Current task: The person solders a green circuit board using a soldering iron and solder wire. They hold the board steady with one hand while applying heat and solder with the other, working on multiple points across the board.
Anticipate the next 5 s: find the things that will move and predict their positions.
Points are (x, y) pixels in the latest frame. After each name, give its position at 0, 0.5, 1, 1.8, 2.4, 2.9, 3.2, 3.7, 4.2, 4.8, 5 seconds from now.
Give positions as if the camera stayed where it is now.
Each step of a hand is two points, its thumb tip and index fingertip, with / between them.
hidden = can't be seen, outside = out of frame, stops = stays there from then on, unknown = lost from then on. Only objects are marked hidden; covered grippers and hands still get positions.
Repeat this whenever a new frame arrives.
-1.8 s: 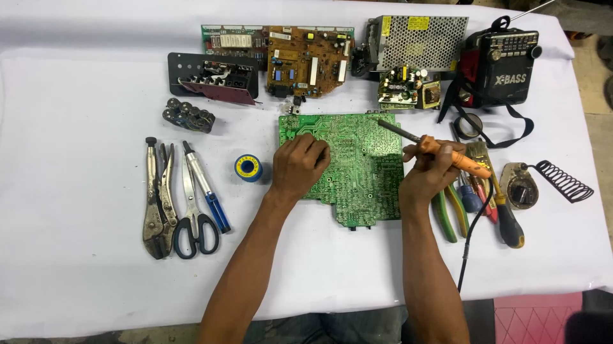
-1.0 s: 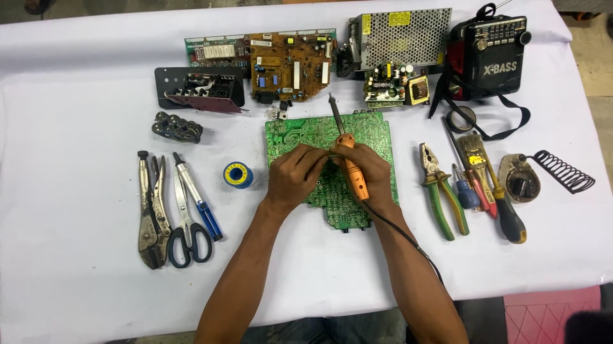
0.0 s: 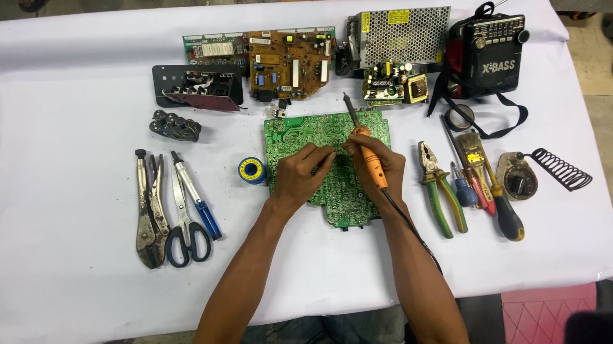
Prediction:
orange-handled soldering iron: (366, 143) (370, 140) (388, 142) (396, 150) (396, 152) (391, 151) stops
thin solder wire: (339, 149) (340, 150) (320, 141) (329, 142) stops
left hand: (333, 154)/(335, 152) (332, 153)/(332, 153) (315, 138)/(315, 141) (317, 143)/(314, 145) stops
right hand: (347, 149)/(347, 140) (352, 146)/(356, 133) (393, 143)/(391, 133) (401, 142)/(400, 144) (402, 142)/(400, 146) (392, 141)/(390, 145) stops

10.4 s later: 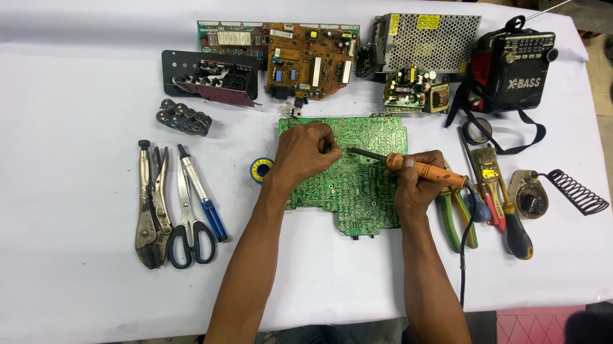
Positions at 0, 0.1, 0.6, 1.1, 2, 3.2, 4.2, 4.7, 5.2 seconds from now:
orange-handled soldering iron: (407, 165) (407, 164) (408, 164) (408, 166) (406, 164) (388, 149) (398, 149) (404, 155) (406, 158)
thin solder wire: (344, 150) (344, 150) (344, 150) (344, 150) (343, 150) (354, 149) (363, 149) (348, 142) (348, 142)
left hand: (335, 151)/(329, 151) (335, 151)/(328, 150) (335, 150)/(329, 150) (336, 150)/(328, 151) (334, 149)/(328, 150) (348, 153)/(346, 152) (355, 147)/(355, 148) (345, 145)/(342, 143) (343, 143)/(341, 144)
right hand: (408, 153)/(406, 159) (409, 152)/(408, 159) (409, 152)/(408, 158) (407, 155)/(406, 161) (409, 152)/(408, 158) (369, 152)/(376, 140) (381, 149)/(390, 138) (400, 156)/(407, 146) (404, 155)/(407, 149)

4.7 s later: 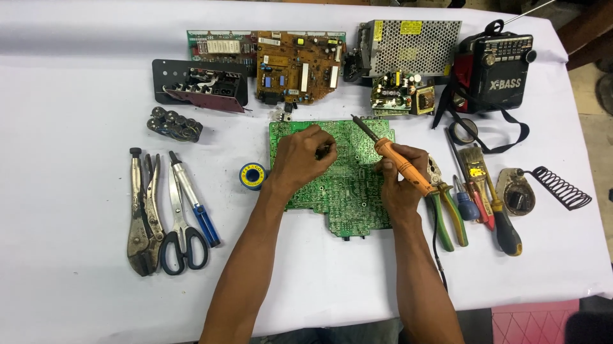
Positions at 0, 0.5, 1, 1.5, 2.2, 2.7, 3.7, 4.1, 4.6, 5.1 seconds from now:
right hand: (387, 157)/(394, 147) (392, 156)/(395, 150) (407, 163)/(400, 156) (402, 166)/(397, 159) (401, 163)/(398, 160) (398, 162)/(396, 159) (396, 164)/(396, 161) (400, 159)/(400, 160) stops

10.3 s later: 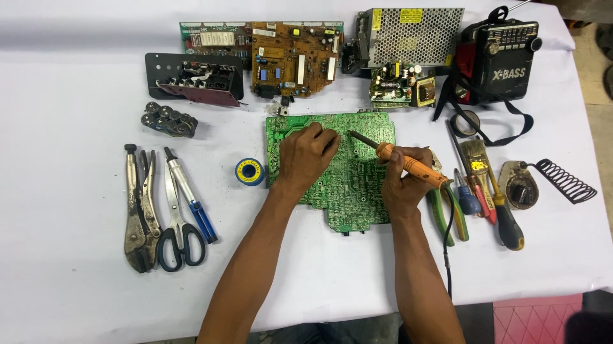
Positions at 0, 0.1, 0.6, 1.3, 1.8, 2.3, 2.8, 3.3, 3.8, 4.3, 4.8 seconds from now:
orange-handled soldering iron: (396, 157) (400, 157) (384, 144) (378, 142) (405, 149) (395, 138) (376, 135) (370, 137) (402, 146) (398, 160) (395, 160)
thin solder wire: (342, 133) (343, 133) (360, 143) (358, 143) (347, 135) (351, 138) (354, 140) (353, 140) (345, 135) stops
left hand: (338, 138)/(333, 139) (338, 137)/(333, 139) (352, 145)/(351, 145) (349, 143)/(350, 143) (341, 138)/(338, 139) (344, 139)/(342, 138) (348, 142)/(348, 140) (346, 143)/(349, 142) (341, 138)/(338, 138) stops
right hand: (396, 149)/(398, 152) (397, 150)/(401, 150) (371, 146)/(375, 133) (365, 144)/(370, 137) (398, 145)/(408, 141) (382, 143)/(383, 136) (361, 142)/(364, 135) (362, 144)/(359, 138) (401, 147)/(404, 135) (403, 155)/(403, 152) (402, 156)/(400, 155)

